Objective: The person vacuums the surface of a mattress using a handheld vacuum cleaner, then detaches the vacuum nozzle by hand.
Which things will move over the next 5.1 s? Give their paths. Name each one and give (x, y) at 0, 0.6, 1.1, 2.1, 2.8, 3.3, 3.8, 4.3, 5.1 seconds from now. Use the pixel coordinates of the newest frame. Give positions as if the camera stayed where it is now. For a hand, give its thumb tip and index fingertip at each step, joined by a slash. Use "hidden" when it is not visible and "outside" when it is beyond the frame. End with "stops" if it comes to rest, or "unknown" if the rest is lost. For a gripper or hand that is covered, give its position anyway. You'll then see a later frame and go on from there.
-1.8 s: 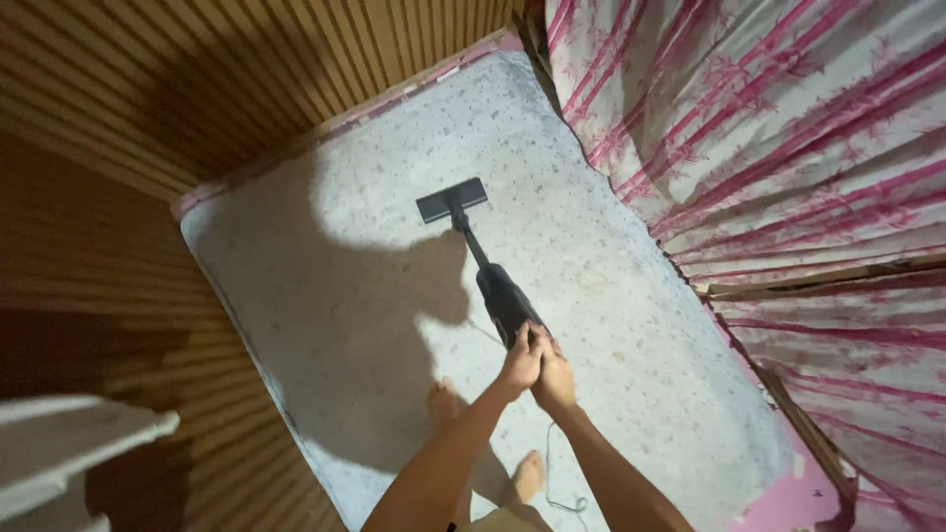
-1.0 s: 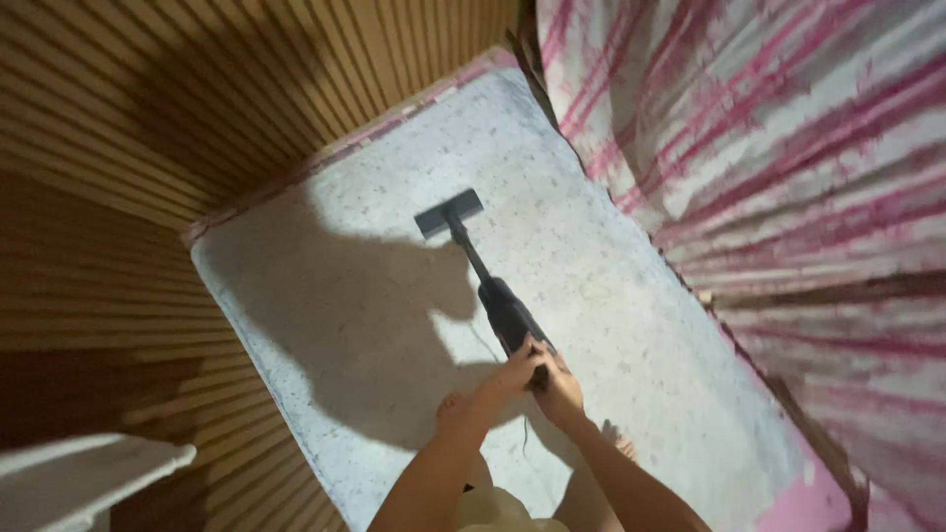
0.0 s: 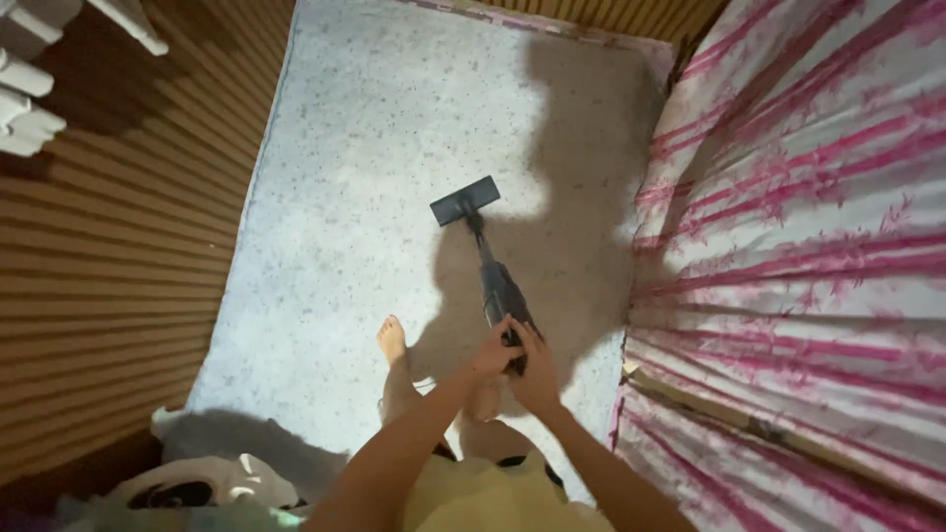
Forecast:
dark gray corded stick vacuum cleaner: (497, 281) (472, 210) (436, 99) (517, 43) (485, 31) (442, 12) (499, 10) (535, 36) outside
left hand: (525, 346)/(509, 313) (498, 269)/(492, 239) (458, 149)/(459, 127) (579, 81)/(551, 71) (541, 77)/(517, 61) (487, 62)/(470, 53) (541, 44)/(550, 68) (581, 77)/(589, 95) (557, 21)/(537, 52)
right hand: (506, 366)/(513, 320) (483, 280)/(491, 242) (439, 161)/(454, 121) (569, 86)/(559, 47) (536, 74)/(525, 36) (483, 75)/(472, 37) (552, 57)/(539, 19) (605, 64)/(584, 31) (539, 36)/(525, 17)

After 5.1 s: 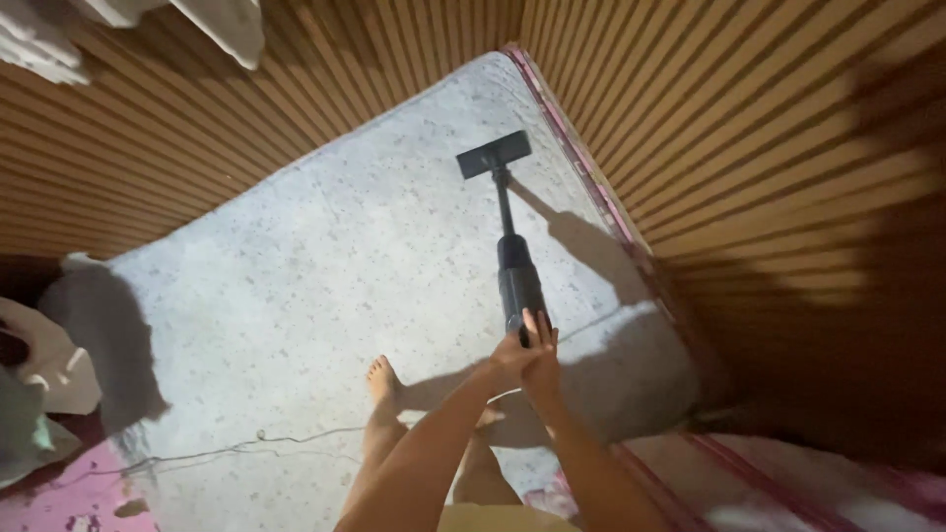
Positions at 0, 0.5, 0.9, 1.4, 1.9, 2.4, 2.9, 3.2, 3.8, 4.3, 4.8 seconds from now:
dark gray corded stick vacuum cleaner: (513, 256) (546, 341) (546, 374) (485, 292) (396, 217) (408, 232) (495, 348) (514, 360) (426, 291) (340, 227) (344, 240)
left hand: (548, 346)/(531, 333) (586, 443)/(581, 443) (585, 491)/(573, 467) (544, 397)/(540, 371) (437, 342)/(428, 314) (413, 354)/(415, 340) (538, 383)/(557, 399) (578, 395)/(595, 412) (482, 356)/(494, 350) (389, 374)/(399, 363) (374, 379)/(381, 367)
right hand: (522, 341)/(524, 317) (579, 457)/(577, 411) (590, 505)/(601, 457) (524, 377)/(526, 341) (431, 284)/(413, 233) (456, 308)/(442, 260) (565, 430)/(555, 379) (584, 439)/(582, 402) (484, 345)/(472, 312) (389, 272)/(377, 238) (388, 290)/(401, 279)

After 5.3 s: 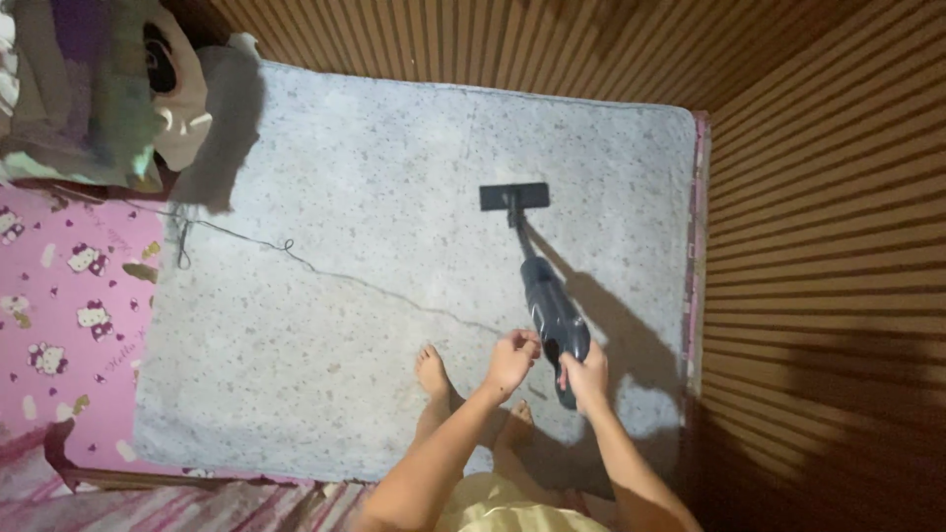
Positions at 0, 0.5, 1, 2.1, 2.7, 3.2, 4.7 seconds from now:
dark gray corded stick vacuum cleaner: (540, 279) (563, 371) (561, 392) (501, 310) (427, 216) (400, 150) (442, 371)
left hand: (533, 341)/(537, 339) (633, 453)/(615, 470) (624, 472)/(615, 465) (548, 378)/(546, 383) (462, 283)/(457, 279) (417, 264)/(424, 258) (500, 420)/(501, 423)
right hand: (563, 356)/(568, 350) (614, 474)/(617, 460) (610, 483)/(620, 456) (542, 386)/(546, 357) (447, 281)/(460, 254) (423, 209)/(430, 178) (488, 451)/(488, 419)

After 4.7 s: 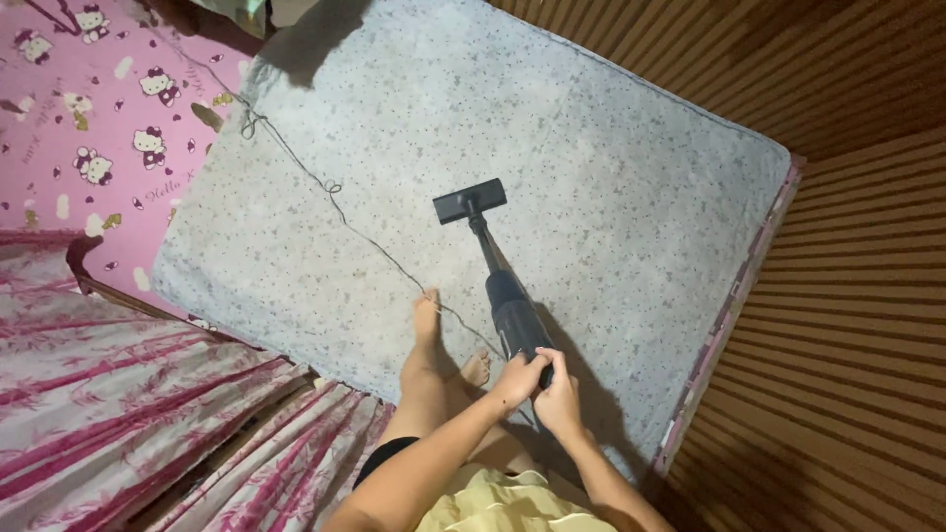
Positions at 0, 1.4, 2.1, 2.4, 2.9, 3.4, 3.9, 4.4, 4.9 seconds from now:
dark gray corded stick vacuum cleaner: (506, 291) (423, 73) (435, 45) (435, 87) (458, 201) (484, 246) (477, 218) (433, 130) (378, 30)
left hand: (545, 355)/(538, 361) (435, 135)/(433, 147) (409, 140)/(412, 143) (426, 171)/(427, 172) (494, 256)/(492, 280) (528, 308)/(519, 327) (510, 283)/(514, 289) (464, 200)/(468, 206) (402, 103)/(410, 108)
right hand: (529, 376)/(541, 347) (416, 137)/(436, 117) (431, 120)/(446, 121) (440, 166)/(445, 163) (485, 279)/(487, 274) (511, 340)/(528, 306) (496, 304)/(504, 254) (449, 202)/(451, 153) (394, 99)/(394, 53)

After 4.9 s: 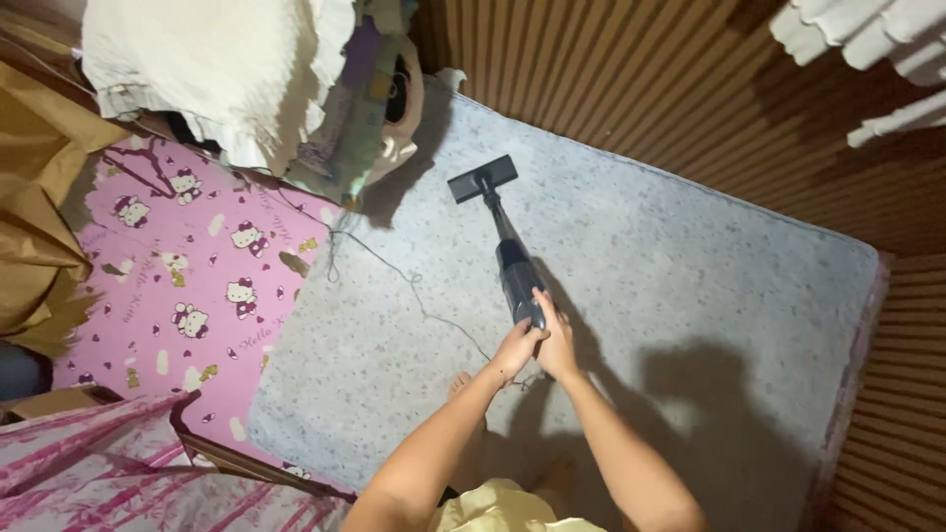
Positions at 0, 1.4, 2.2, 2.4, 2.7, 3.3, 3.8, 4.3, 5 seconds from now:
dark gray corded stick vacuum cleaner: (513, 259) (545, 374) (546, 419) (519, 386) (472, 331) (412, 256) (497, 314) (561, 342) (512, 420)
left hand: (546, 331)/(542, 320) (585, 428)/(585, 418) (608, 472)/(586, 447) (575, 436)/(561, 408) (523, 378)/(513, 352) (450, 318)/(451, 309) (520, 342)/(520, 334) (618, 369)/(614, 379) (577, 410)/(582, 415)
right hand: (535, 326)/(537, 288) (600, 478)/(590, 423) (595, 509)/(596, 465) (565, 461)/(562, 421) (509, 401)/(509, 358) (454, 311)/(446, 271) (584, 360)/(580, 310) (701, 410)/(669, 350) (613, 427)/(576, 404)

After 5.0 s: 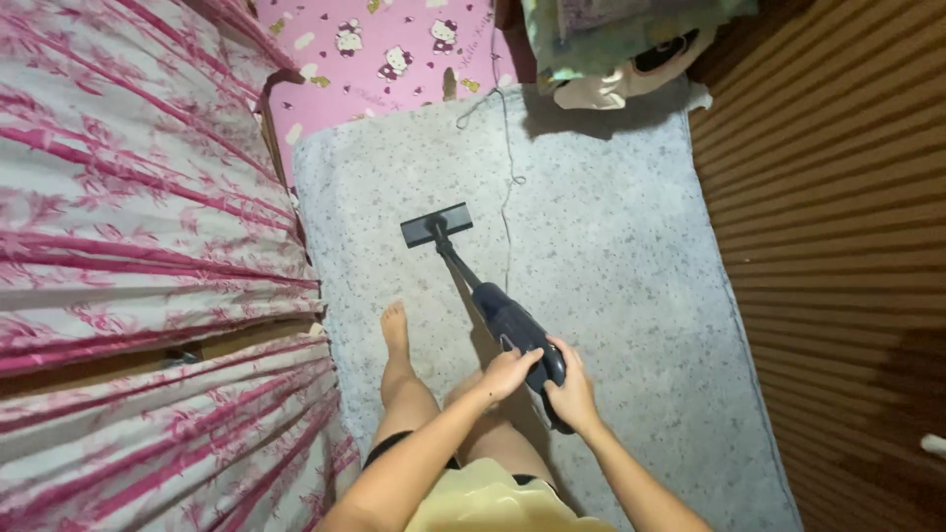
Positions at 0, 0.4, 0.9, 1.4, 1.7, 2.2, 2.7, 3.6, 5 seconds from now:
dark gray corded stick vacuum cleaner: (494, 303) (469, 268) (403, 202) (383, 166) (402, 216) (476, 317) (488, 309) (389, 181) (534, 319)
left hand: (538, 350)/(529, 363) (512, 308)/(515, 326) (415, 241)/(427, 250) (403, 234)/(402, 234) (429, 279)/(426, 297) (525, 369)/(527, 395) (541, 360)/(543, 384) (416, 230)/(418, 249) (606, 356)/(614, 361)
right hand: (553, 380)/(552, 336) (525, 342)/(523, 302) (428, 273)/(432, 235) (394, 234)/(398, 202) (417, 298)/(430, 259) (523, 413)/(522, 369) (537, 388)/(543, 360) (403, 240)/(409, 213) (609, 390)/(592, 350)

